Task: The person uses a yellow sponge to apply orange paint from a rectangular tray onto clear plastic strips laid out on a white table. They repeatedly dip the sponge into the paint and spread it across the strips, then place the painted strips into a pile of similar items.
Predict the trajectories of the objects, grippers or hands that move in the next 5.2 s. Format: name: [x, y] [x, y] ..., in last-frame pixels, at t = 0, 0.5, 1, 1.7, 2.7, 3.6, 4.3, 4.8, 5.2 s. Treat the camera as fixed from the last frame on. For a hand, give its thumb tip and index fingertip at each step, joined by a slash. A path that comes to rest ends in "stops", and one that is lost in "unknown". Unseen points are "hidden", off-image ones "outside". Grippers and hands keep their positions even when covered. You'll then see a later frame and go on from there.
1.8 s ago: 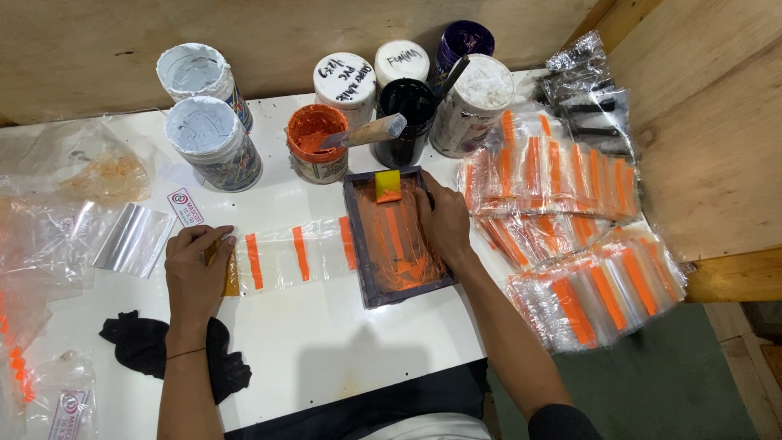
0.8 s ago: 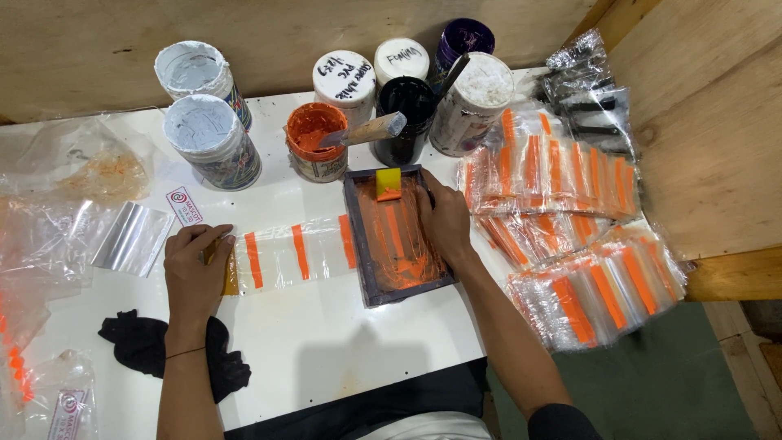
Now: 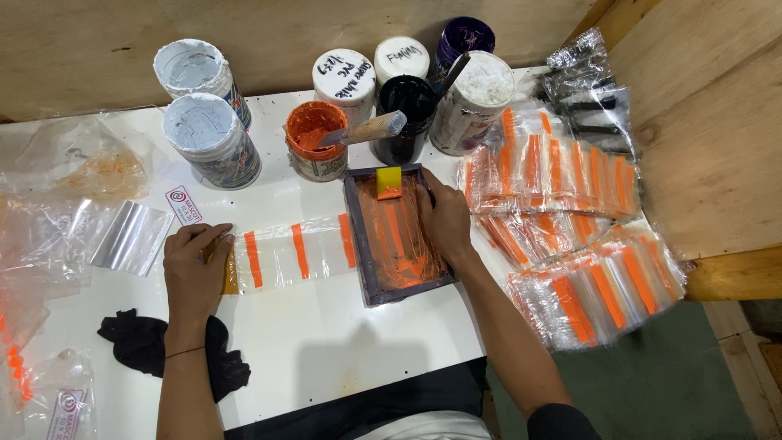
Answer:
rectangular orange paint tray with yellow sponge: [398, 233] [399, 234] [399, 234] [401, 236] [359, 337] [363, 326] stops
clear plastic strip with four orange stripes: [323, 246] [322, 246] [322, 247] [320, 248] [314, 251] [315, 253] [318, 250] [350, 230] [542, 269]
left hand: [227, 234]/[227, 225] [227, 234]/[227, 225] [227, 235]/[227, 225] [228, 235]/[228, 226] [226, 235]/[229, 230] [227, 244]/[226, 240] [226, 245]/[221, 234] [238, 240]/[244, 231] [401, 269]/[405, 257]
right hand: [417, 187]/[418, 169] [417, 186]/[418, 168] [418, 185]/[419, 168] [420, 188]/[419, 168] [309, 311]/[286, 300] [402, 213]/[401, 208] [406, 214]/[401, 202] [448, 191]/[444, 181] [630, 231]/[629, 219]

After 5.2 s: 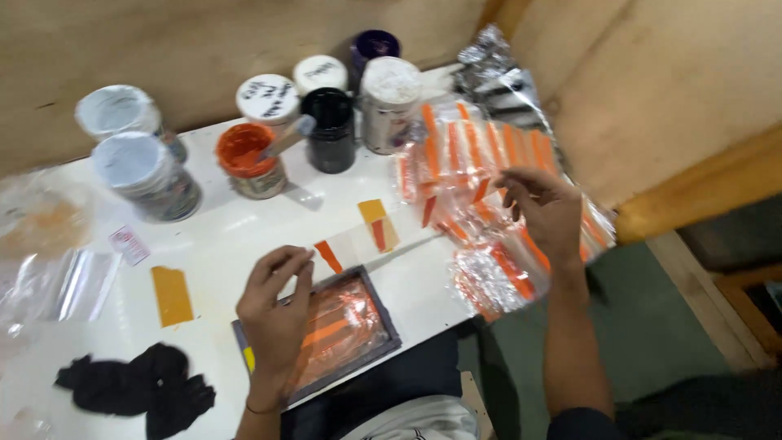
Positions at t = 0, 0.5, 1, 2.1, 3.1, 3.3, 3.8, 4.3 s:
clear plastic strip with four orange stripes: [403, 224] [575, 228] [602, 220] [559, 221] [540, 225] [536, 225] [502, 271] [502, 271]
left hand: [310, 263]/[309, 251] [457, 269]/[461, 255] [490, 271]/[493, 257] [485, 271]/[488, 254] [476, 276]/[479, 254] [475, 278]/[475, 254] [408, 273]/[417, 259] [133, 279]/[137, 262]
right hand: [506, 181]/[502, 172] [656, 180]/[650, 184] [672, 163]/[657, 159] [592, 176]/[586, 174] [576, 182]/[579, 175] [565, 174]/[570, 172] [427, 191]/[414, 182] [206, 269]/[197, 266]

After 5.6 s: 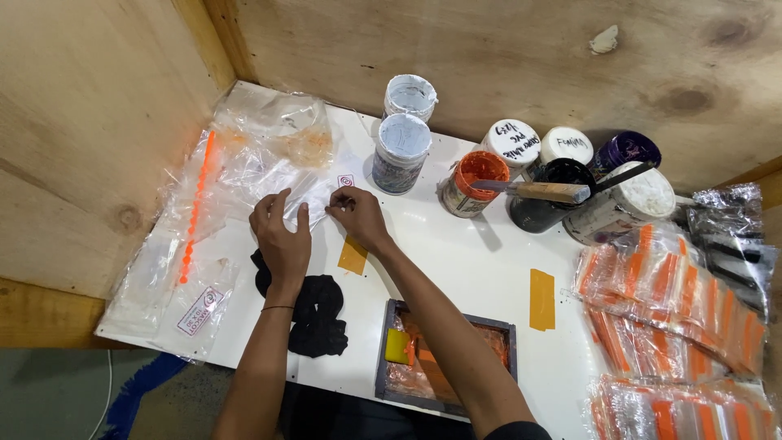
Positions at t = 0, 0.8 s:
left hand: [301, 206]/[290, 190] [318, 216]/[314, 212]

